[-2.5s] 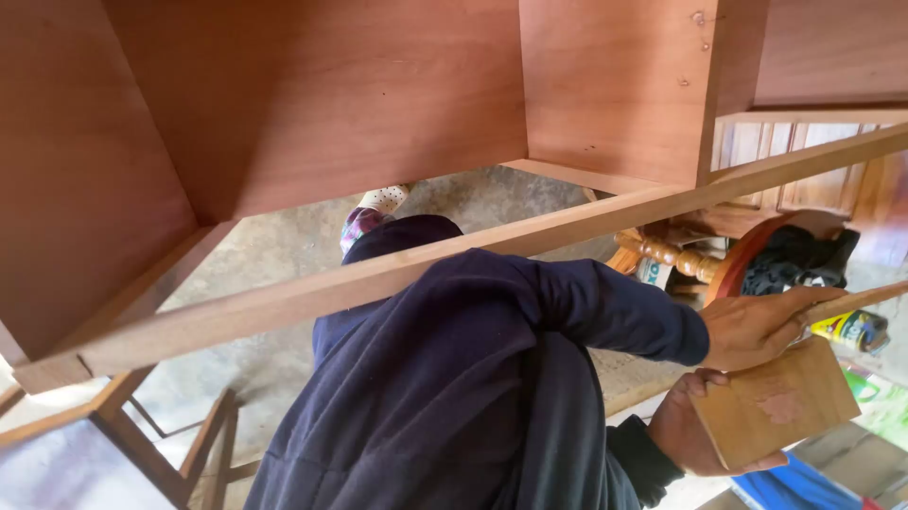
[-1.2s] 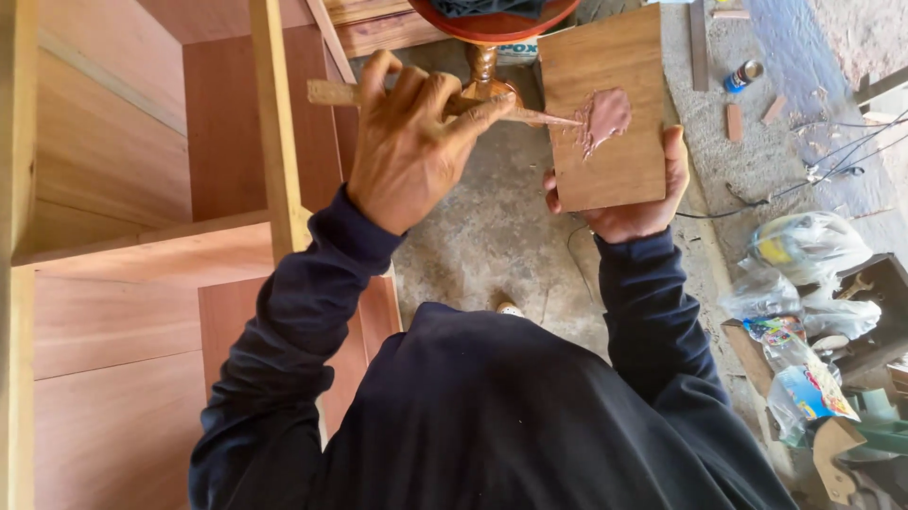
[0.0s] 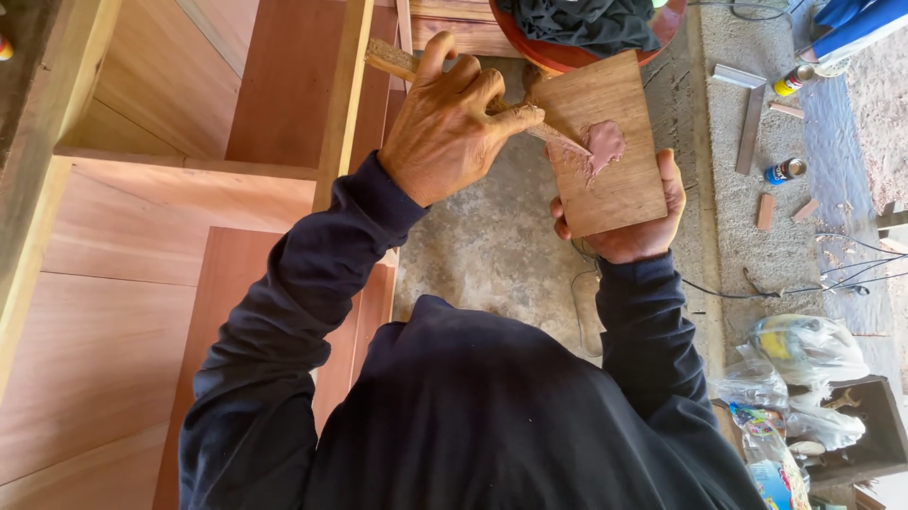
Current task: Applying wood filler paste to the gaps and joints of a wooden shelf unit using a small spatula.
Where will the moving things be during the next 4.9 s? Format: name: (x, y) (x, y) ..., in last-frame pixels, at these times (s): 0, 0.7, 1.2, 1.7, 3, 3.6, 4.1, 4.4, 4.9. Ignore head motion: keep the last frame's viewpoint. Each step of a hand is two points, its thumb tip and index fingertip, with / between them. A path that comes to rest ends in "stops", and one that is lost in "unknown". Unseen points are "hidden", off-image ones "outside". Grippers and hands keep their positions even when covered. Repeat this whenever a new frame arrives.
thin wooden spatula: (480, 99) (536, 131) (343, 180) (356, 233) (336, 179) (346, 150) (352, 153) (351, 152) (357, 145)
small plywood board with pink filler: (600, 146) (581, 133) (569, 115) (505, 24) (474, 24) (479, 26) (482, 30) (480, 31) (474, 39)
left hand: (511, 122)/(534, 117) (510, 121)/(538, 118) (331, 184)/(349, 174) (357, 234)/(367, 230) (356, 174)/(355, 175) (363, 152)/(364, 159) (368, 154)/(372, 159) (369, 153)/(374, 157) (375, 143)/(374, 153)
right hand: (676, 154)/(590, 135) (650, 136)/(565, 117) (617, 139)/(543, 84) (564, 31)/(483, 7) (521, 38)/(446, 12) (526, 46)/(454, 11) (526, 47)/(458, 14) (523, 43)/(455, 15) (518, 54)/(450, 23)

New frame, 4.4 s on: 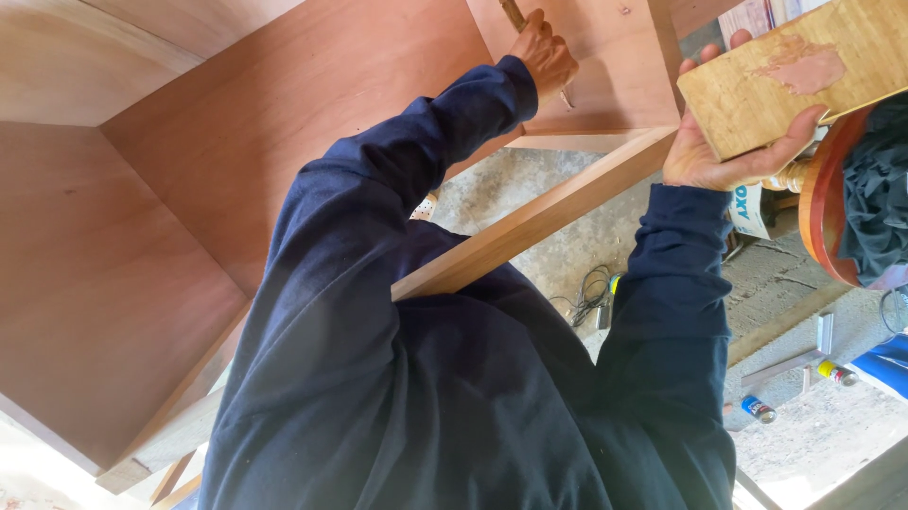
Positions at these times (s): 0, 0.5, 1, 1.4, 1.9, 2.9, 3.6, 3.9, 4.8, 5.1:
thin wooden spatula: (536, 50) (544, 51) (546, 45) (535, 45) (544, 46) (542, 49) (514, 76) (518, 79) (525, 55) (526, 52)
small plywood board with pink filler: (797, 74) (788, 73) (791, 69) (806, 65) (808, 69) (821, 80) (819, 83) (819, 83) (832, 85) (833, 79)
left hand: (548, 68)/(546, 75) (557, 66)/(547, 73) (557, 65)/(551, 69) (549, 51)/(545, 55) (547, 54)/(550, 56) (545, 51)/(541, 52) (521, 76)/(532, 71) (520, 84)/(542, 74) (531, 62)/(540, 59) (537, 63)/(540, 61)
right hand: (823, 120)/(789, 40) (811, 124)/(781, 41) (816, 119)/(788, 36) (830, 113)/(797, 36) (833, 123)/(803, 33) (850, 131)/(815, 40) (844, 135)/(816, 45) (848, 136)/(815, 44) (861, 142)/(826, 43) (859, 137)/(830, 39)

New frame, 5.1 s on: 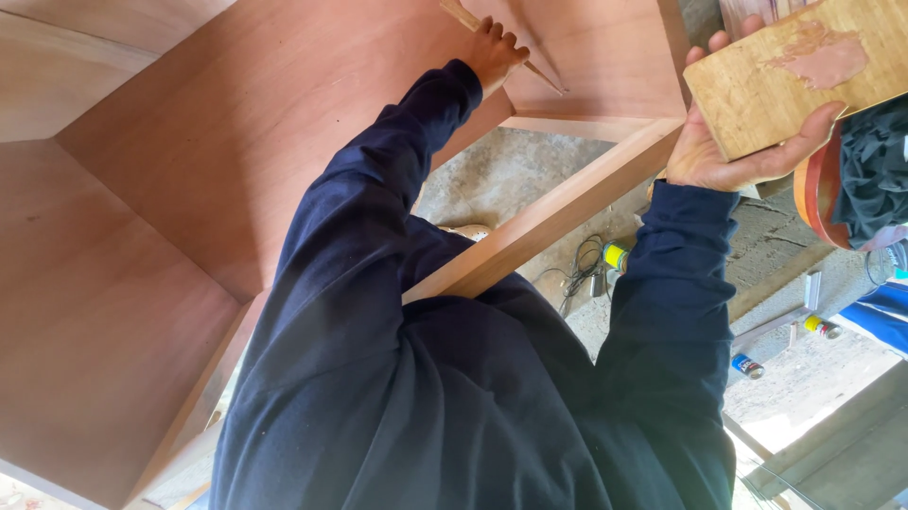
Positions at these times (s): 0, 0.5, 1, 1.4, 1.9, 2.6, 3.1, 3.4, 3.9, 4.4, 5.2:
thin wooden spatula: (502, 47) (512, 39) (495, 23) (489, 98) (479, 103) (494, 77) (502, 66) (501, 64) (500, 64) (506, 63) (511, 58)
small plywood board with pink filler: (809, 67) (800, 64) (798, 54) (764, 76) (777, 74) (788, 72) (779, 83) stops
left hand: (514, 57)/(517, 55) (516, 49)/(518, 43) (503, 34)/(517, 27) (497, 102)/(507, 100) (491, 110)/(496, 108) (508, 91)/(506, 89) (516, 82)/(516, 77) (515, 83)/(512, 77) (514, 81)/(512, 77) (510, 76)/(512, 75) (516, 71)/(516, 65)
right hand: (837, 124)/(804, 26) (828, 120)/(796, 23) (829, 105)/(788, 16) (788, 112)/(744, 28) (794, 109)/(751, 25) (821, 119)/(779, 36) (812, 131)/(775, 47) (806, 133)/(767, 53) (799, 137)/(767, 50) (800, 136)/(757, 55) (807, 137)/(765, 51)

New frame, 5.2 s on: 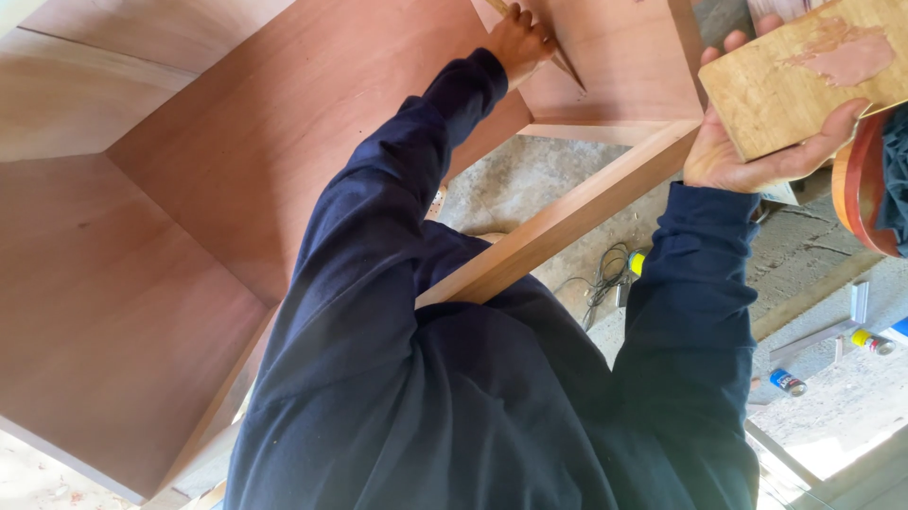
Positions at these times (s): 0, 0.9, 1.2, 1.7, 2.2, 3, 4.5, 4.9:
thin wooden spatula: (536, 37) (543, 34) (552, 30) (528, 47) (530, 41) (508, 65) (521, 52) (502, 52)
small plywood board with pink filler: (830, 65) (838, 76) (845, 77) (842, 76) (833, 79) (835, 74) (807, 107) (797, 136)
left hand: (541, 51)/(541, 45) (543, 50)/(543, 41) (548, 43)/(555, 33) (539, 63)/(537, 58) (535, 53)/(534, 47) (524, 73)/(527, 68) (534, 70)/(533, 69) (515, 67)/(513, 62)
right hand: (862, 121)/(819, 28) (865, 134)/(825, 39) (867, 135)/(834, 43) (870, 133)/(821, 38) (861, 134)/(819, 40) (862, 133)/(830, 31) (823, 154)/(795, 62) (805, 175)/(791, 86)

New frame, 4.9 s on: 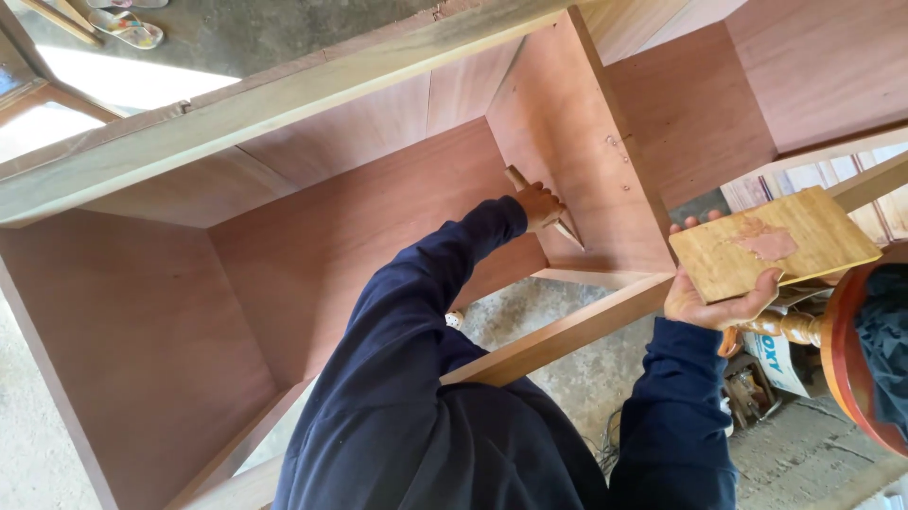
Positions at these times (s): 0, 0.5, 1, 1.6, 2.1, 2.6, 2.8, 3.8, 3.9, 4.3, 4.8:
thin wooden spatula: (546, 208) (533, 215) (498, 251) (489, 269) (492, 260) (498, 257) (497, 243) (525, 209) (531, 205) (554, 176) (562, 179)
small plywood board with pink filler: (770, 246) (768, 250) (761, 244) (758, 237) (761, 243) (769, 242) (770, 232) (769, 177) (764, 180) (760, 167) (756, 169)
left hand: (556, 219)/(554, 215) (545, 225)/(542, 221) (510, 260)/(505, 254) (503, 277)/(497, 267) (504, 268)/(508, 258) (505, 258)/(501, 254) (507, 247)/(510, 242) (537, 216)/(545, 202) (542, 209)/(550, 204) (567, 185)/(567, 182) (571, 184)/(569, 183)
right hand: (783, 272)/(758, 214) (780, 276)/(756, 217) (770, 272)/(743, 211) (771, 265)/(739, 205) (776, 270)/(742, 210) (783, 268)/(742, 211) (787, 261)/(745, 203) (801, 208)/(751, 155) (798, 209)/(751, 159) (798, 194)/(755, 148) (795, 197)/(751, 150)

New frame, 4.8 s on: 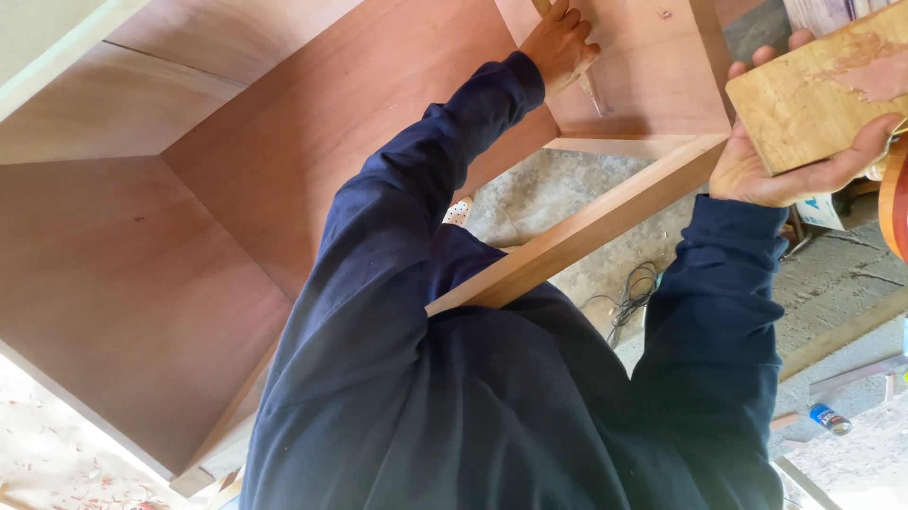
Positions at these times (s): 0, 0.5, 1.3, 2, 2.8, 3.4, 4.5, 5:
thin wooden spatula: (570, 51) (564, 55) (565, 50) (527, 89) (553, 63) (562, 45) (545, 51) (443, 131)
small plywood board with pink filler: (850, 85) (844, 91) (856, 85) (867, 92) (866, 98) (873, 93) (870, 91) (842, 48)
left hand: (581, 60)/(579, 58) (575, 65)/(576, 61) (576, 60)/(577, 53) (543, 106)/(539, 99) (557, 70)/(566, 68) (570, 48)/(568, 55) (550, 68)/(554, 69) (452, 147)/(444, 131)
right hand: (889, 138)/(849, 50) (879, 143)/(847, 54) (891, 139)/(859, 46) (893, 146)/(857, 55) (894, 155)/(864, 63) (903, 152)/(874, 58) (899, 148)/(871, 48) (863, 84)/outside

